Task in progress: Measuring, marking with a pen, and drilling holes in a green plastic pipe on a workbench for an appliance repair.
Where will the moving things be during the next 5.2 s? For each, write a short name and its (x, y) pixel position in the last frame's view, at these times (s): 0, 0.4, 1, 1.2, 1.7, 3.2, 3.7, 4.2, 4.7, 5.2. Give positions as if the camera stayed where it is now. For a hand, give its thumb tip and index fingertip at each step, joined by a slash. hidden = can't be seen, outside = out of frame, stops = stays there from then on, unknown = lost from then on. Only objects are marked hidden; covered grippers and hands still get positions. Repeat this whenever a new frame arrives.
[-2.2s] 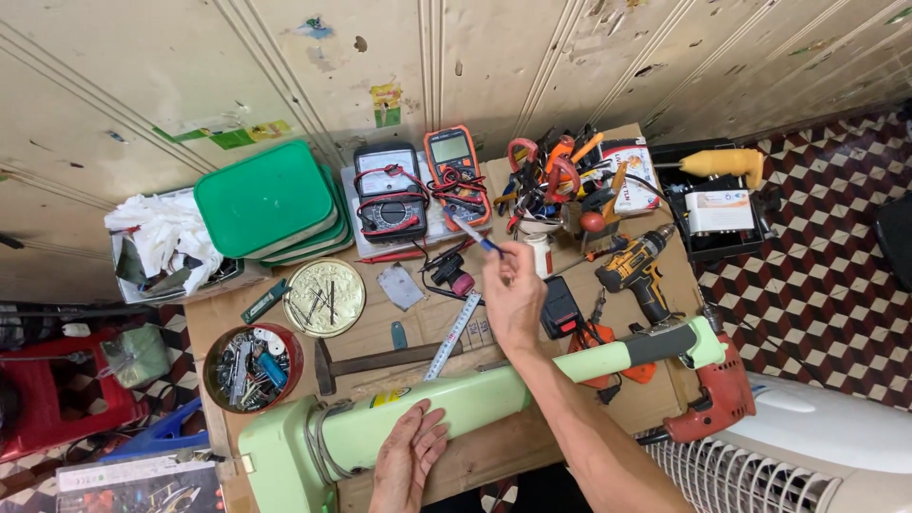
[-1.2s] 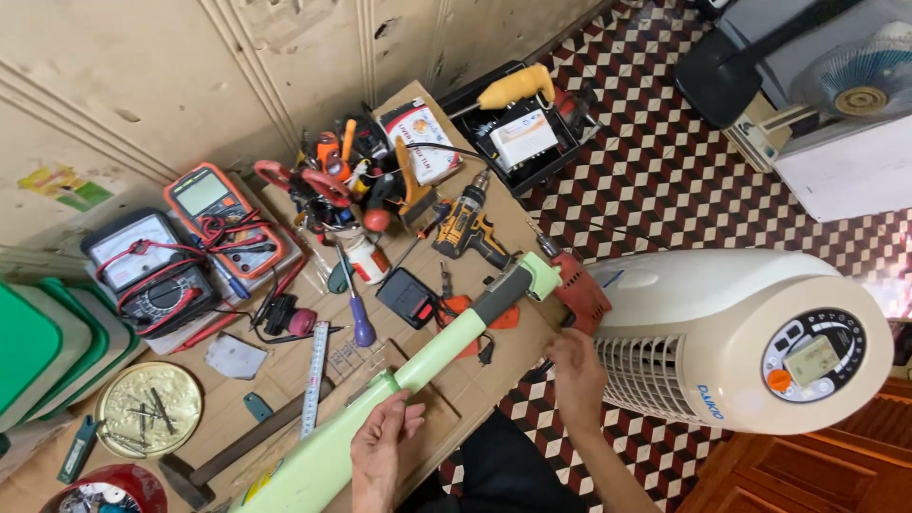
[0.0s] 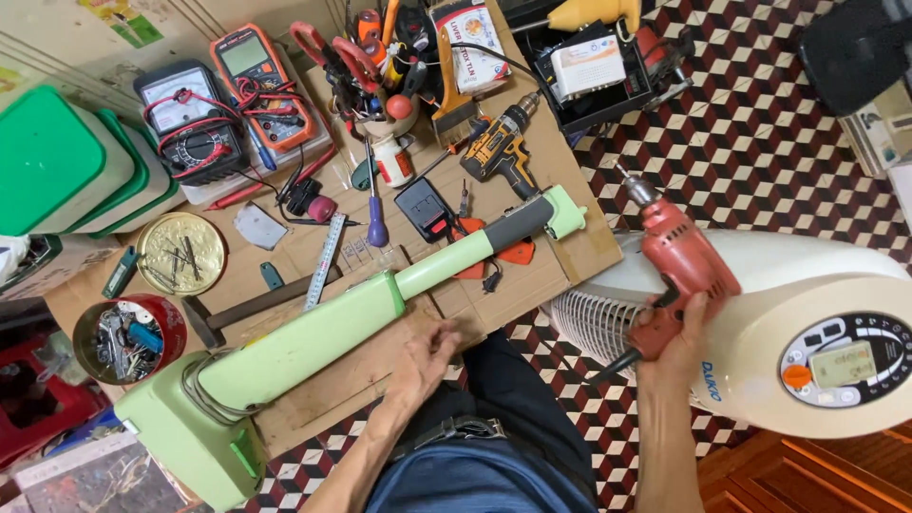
red corded electric drill: (684, 264) (718, 410) (651, 367) (659, 353) (610, 329) (560, 320) (568, 321) (573, 317) (572, 316) (559, 317)
left hand: (458, 337)/(457, 325) (642, 364)/(654, 320) (613, 297)/(623, 294) (598, 289)/(627, 296) (473, 289)/(453, 265) (486, 266)/(467, 242) (478, 261)/(467, 243) stops
right hand: (702, 296)/(679, 286) (720, 461)/(729, 422) (651, 406)/(663, 346) (662, 379)/(667, 330) (609, 352)/(629, 314) (553, 346)/(580, 312) (559, 347)/(585, 316) (564, 343)/(590, 312) (563, 343)/(590, 309) (552, 346)/(579, 311)

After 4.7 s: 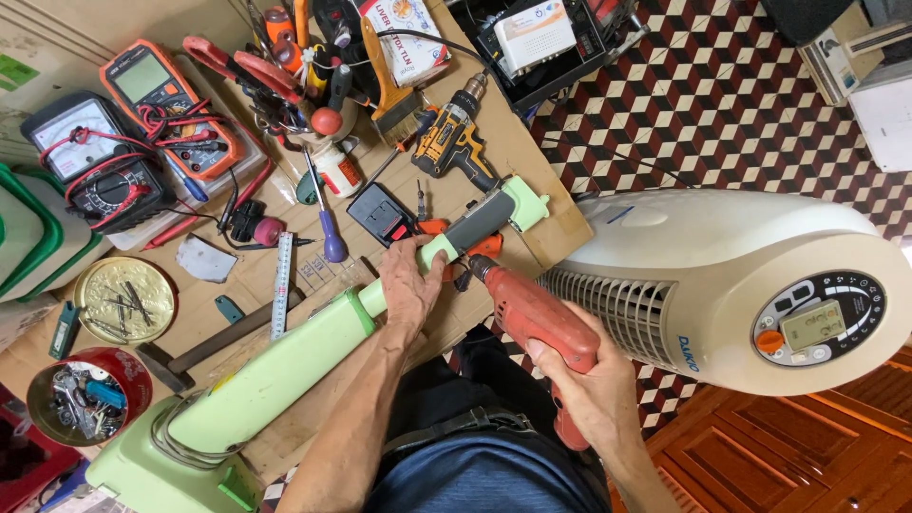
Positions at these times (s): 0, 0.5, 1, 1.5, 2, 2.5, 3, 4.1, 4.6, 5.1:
red corded electric drill: (540, 316) (527, 319) (525, 317) (523, 315) (518, 317) (515, 315) (506, 307) (472, 282) (467, 277) (462, 275)
right hand: (533, 347)/(559, 304) (523, 351)/(548, 306) (517, 347)/(543, 303) (516, 345)/(543, 302) (509, 348)/(537, 301) (505, 347)/(532, 301) (494, 339)/(524, 291) (459, 307)/(489, 265) (456, 303)/(482, 258) (451, 302)/(475, 259)

